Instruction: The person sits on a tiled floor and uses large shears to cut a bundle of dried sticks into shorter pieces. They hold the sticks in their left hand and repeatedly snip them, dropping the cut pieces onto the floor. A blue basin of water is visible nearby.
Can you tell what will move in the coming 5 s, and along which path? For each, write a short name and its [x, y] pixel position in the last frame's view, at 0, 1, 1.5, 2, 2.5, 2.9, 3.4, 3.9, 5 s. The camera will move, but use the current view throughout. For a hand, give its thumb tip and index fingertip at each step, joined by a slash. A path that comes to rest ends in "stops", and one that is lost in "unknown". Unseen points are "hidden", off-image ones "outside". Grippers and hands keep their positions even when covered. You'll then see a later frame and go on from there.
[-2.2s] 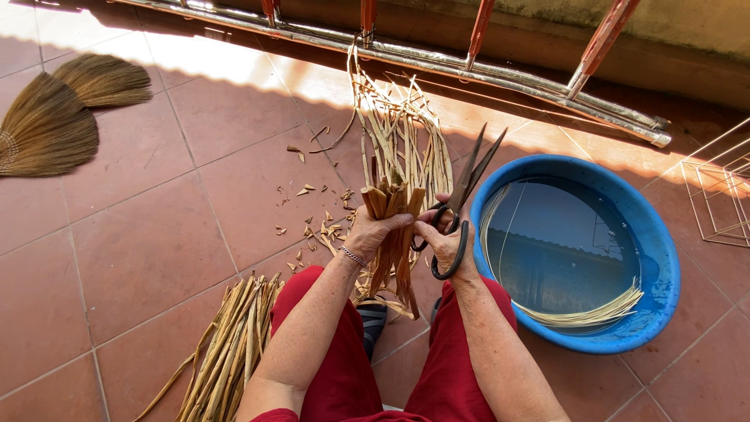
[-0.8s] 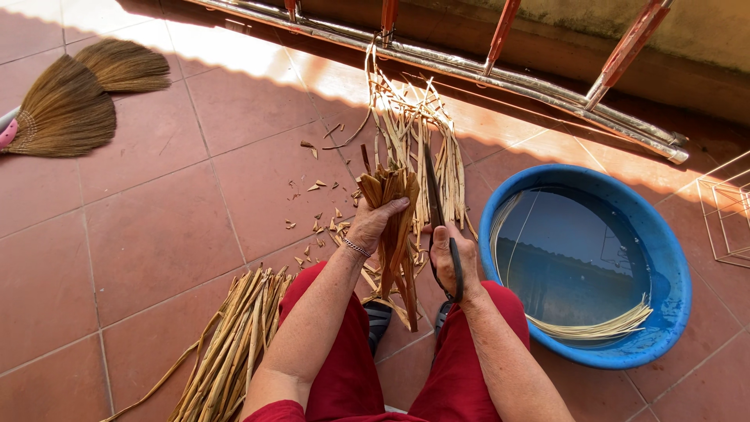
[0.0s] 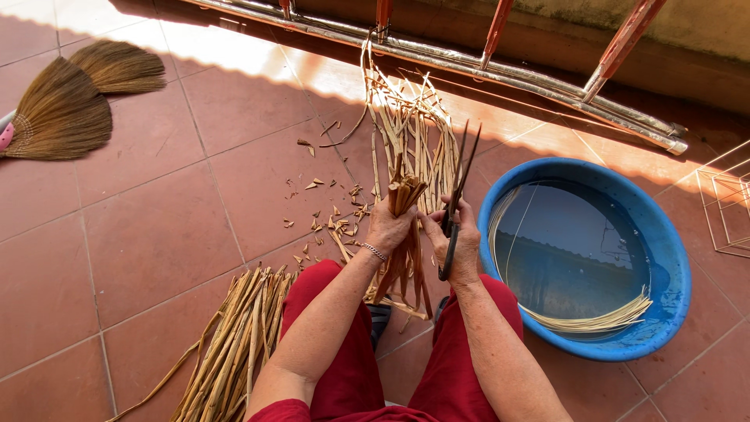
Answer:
large black-handled shears: [454, 204] [475, 201] [488, 199] [487, 200] [478, 200] [479, 199] [447, 201] [423, 214] [468, 199]
thick bundle of brown dried stalks: [402, 229] [405, 231] [402, 229] [405, 234] [406, 231] [405, 232] [391, 219] [389, 221] [408, 230]
left hand: [416, 206]/[411, 201] [425, 225]/[425, 209] [419, 219]/[414, 206] [427, 227]/[426, 211] [424, 223]/[423, 210] [424, 229]/[425, 215] [402, 201]/[400, 191] [399, 200]/[398, 190] [422, 219]/[425, 202]
right hand: [423, 221]/[443, 199] [437, 216]/[458, 191] [441, 214]/[469, 188] [445, 213]/[470, 189] [439, 218]/[459, 194] [436, 216]/[461, 191] [448, 210]/[435, 200] [429, 223]/[416, 209] [434, 216]/[451, 194]

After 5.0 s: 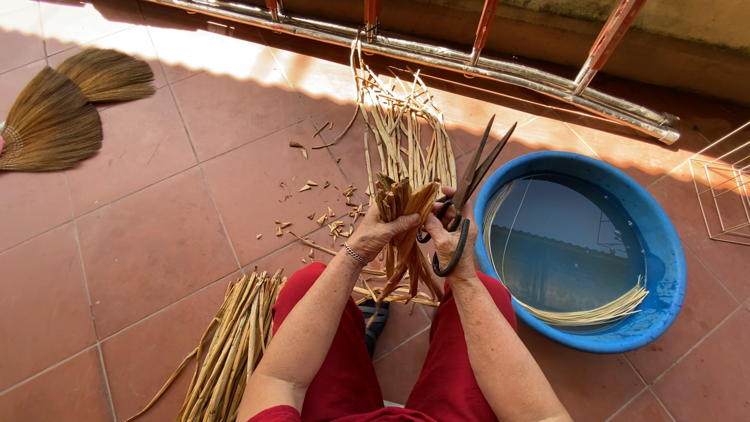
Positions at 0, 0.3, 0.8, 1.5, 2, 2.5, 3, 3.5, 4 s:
large black-handled shears: [462, 196] [462, 197] [465, 197] [444, 201] [472, 196] [474, 199] [449, 200] [412, 211] [414, 214]
thick bundle of brown dried stalks: [403, 229] [409, 232] [406, 232] [406, 235] [401, 229] [392, 224] [389, 221] [375, 215] [377, 216]
left hand: [416, 218]/[419, 200] [419, 213]/[416, 197] [430, 225]/[436, 206] [408, 232]/[423, 220] [408, 207]/[407, 200] [411, 209]/[408, 200] [399, 198]/[396, 189] [387, 190]/[381, 178] [389, 191]/[385, 178]
right hand: [428, 214]/[444, 192] [426, 207]/[445, 189] [437, 214]/[446, 191] [417, 223]/[435, 189] [432, 213]/[454, 191] [431, 211]/[456, 192] [429, 210]/[433, 195] [417, 221]/[411, 210] [415, 222]/[410, 228]

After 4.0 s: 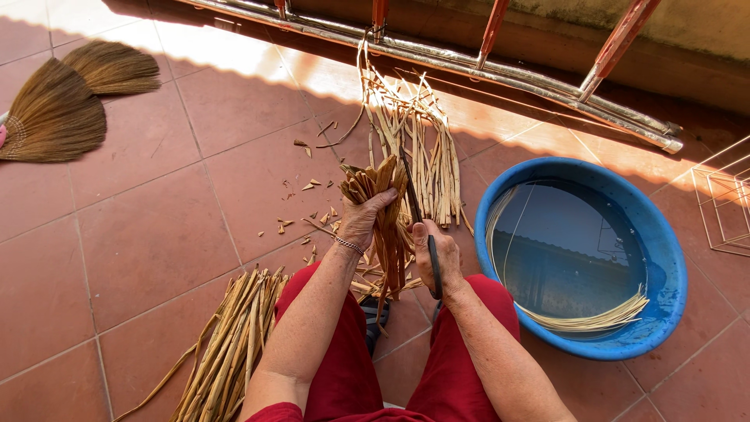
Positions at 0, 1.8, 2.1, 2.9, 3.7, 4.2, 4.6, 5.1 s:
large black-handled shears: [417, 216] [489, 196] [487, 205] [494, 230] [553, 276] [574, 297] [523, 258] [502, 222]
thick bundle of brown dried stalks: [386, 217] hidden [28, 421] [211, 365] [234, 343] stops
small bunch of a few dried stalks: hidden hidden hidden [386, 254] [386, 241] [360, 211] [369, 190] [412, 210]
right hand: [418, 224]/[412, 230] [511, 201]/[476, 210] [507, 208]/[476, 217] [516, 230]/[477, 236] [585, 280]/[527, 280] [609, 300]/[543, 300] [493, 280]/[503, 258] [456, 241]/[481, 214]

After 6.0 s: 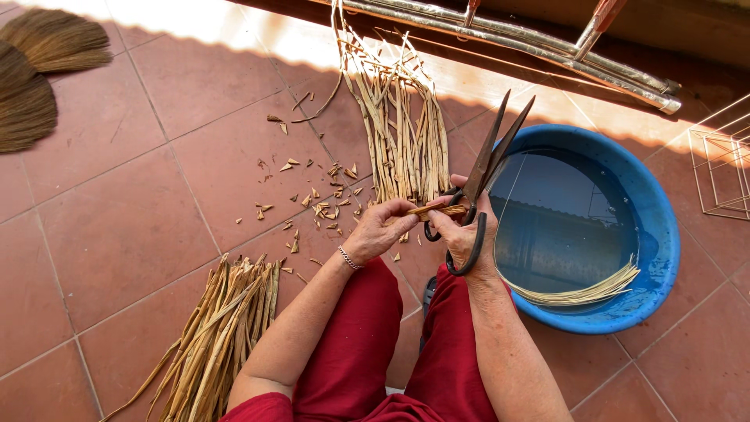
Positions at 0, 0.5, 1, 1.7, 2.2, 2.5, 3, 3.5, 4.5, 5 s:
large black-handled shears: [475, 189] [463, 185] [418, 198] [412, 198] [413, 197] [423, 190] [405, 197] [407, 197] [520, 248] [524, 275]
small bunch of a few dried stalks: [424, 211] [394, 190] [378, 204] [377, 212] [377, 211] [376, 211] [370, 211] [372, 215] [321, 179] [321, 160]
left hand: [413, 215]/[417, 208] [401, 187]/[401, 190] [386, 173]/[384, 170] [387, 178]/[387, 176] [388, 179]/[386, 177] [379, 171]/[387, 172] [381, 175]/[384, 179] [387, 181]/[389, 184] [360, 187]/[362, 185] [373, 172]/[377, 159]
right hand: [433, 213]/[455, 178] [439, 199]/[446, 178] [431, 204]/[412, 216] [418, 209]/[409, 208] [418, 208]/[410, 211] [428, 202]/[415, 207] [417, 212]/[408, 207] [416, 210]/[408, 215] [549, 261]/[496, 258] unknown

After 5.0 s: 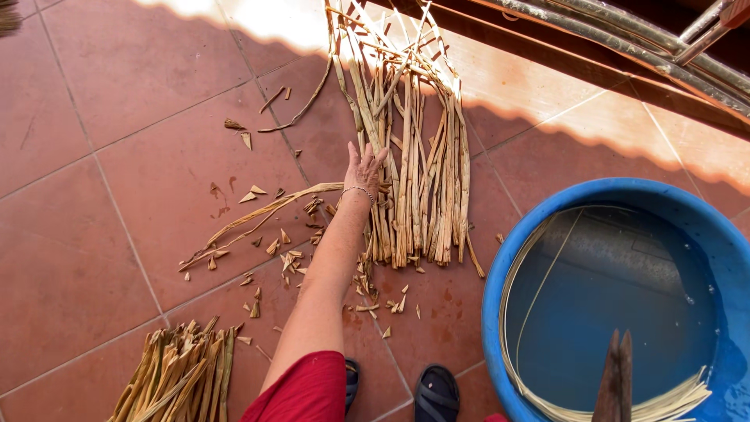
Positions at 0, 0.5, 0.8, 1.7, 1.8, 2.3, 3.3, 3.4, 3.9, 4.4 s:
large black-handled shears: [550, 382] [546, 381] [525, 359] [498, 311] [481, 304] [404, 300] [425, 300] [457, 308] [529, 332] [526, 320]
small bunch of a few dried stalks: [293, 197] [303, 203] [302, 193] [398, 334] [391, 335] [356, 299] [355, 302] [321, 289] [40, 303] outside
left hand: [374, 178]/[379, 160] [363, 171]/[374, 142] [371, 159]/[383, 159] [424, 322]/[430, 295] [426, 316]/[431, 297] [366, 247]/[371, 242] [352, 236]/[360, 247] [299, 226]/[331, 236] [33, 212]/[23, 210] outside

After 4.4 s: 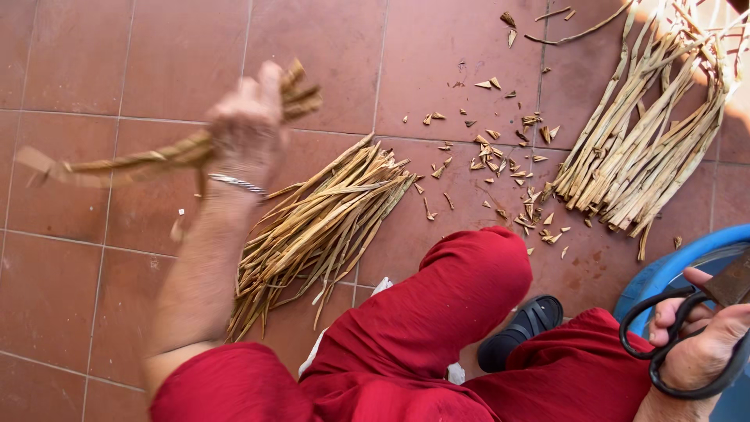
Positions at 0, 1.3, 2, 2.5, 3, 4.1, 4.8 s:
large black-handled shears: [727, 288] outside outside outside outside [725, 363] [696, 364]
bundle of pale dried stalks: [645, 127] [645, 127] [645, 127] [651, 140] [612, 121] [411, 63] [432, 218]
left hand: [285, 100]/[269, 83] [519, 188]/[530, 165] [536, 196]/[607, 225] [593, 236]/[628, 240] [550, 221]/[552, 217] [484, 25]/outside [452, 206]/[443, 159]
right hand: outside/[688, 275] outside outside outside outside outside/[681, 337] [716, 374]/[665, 345]

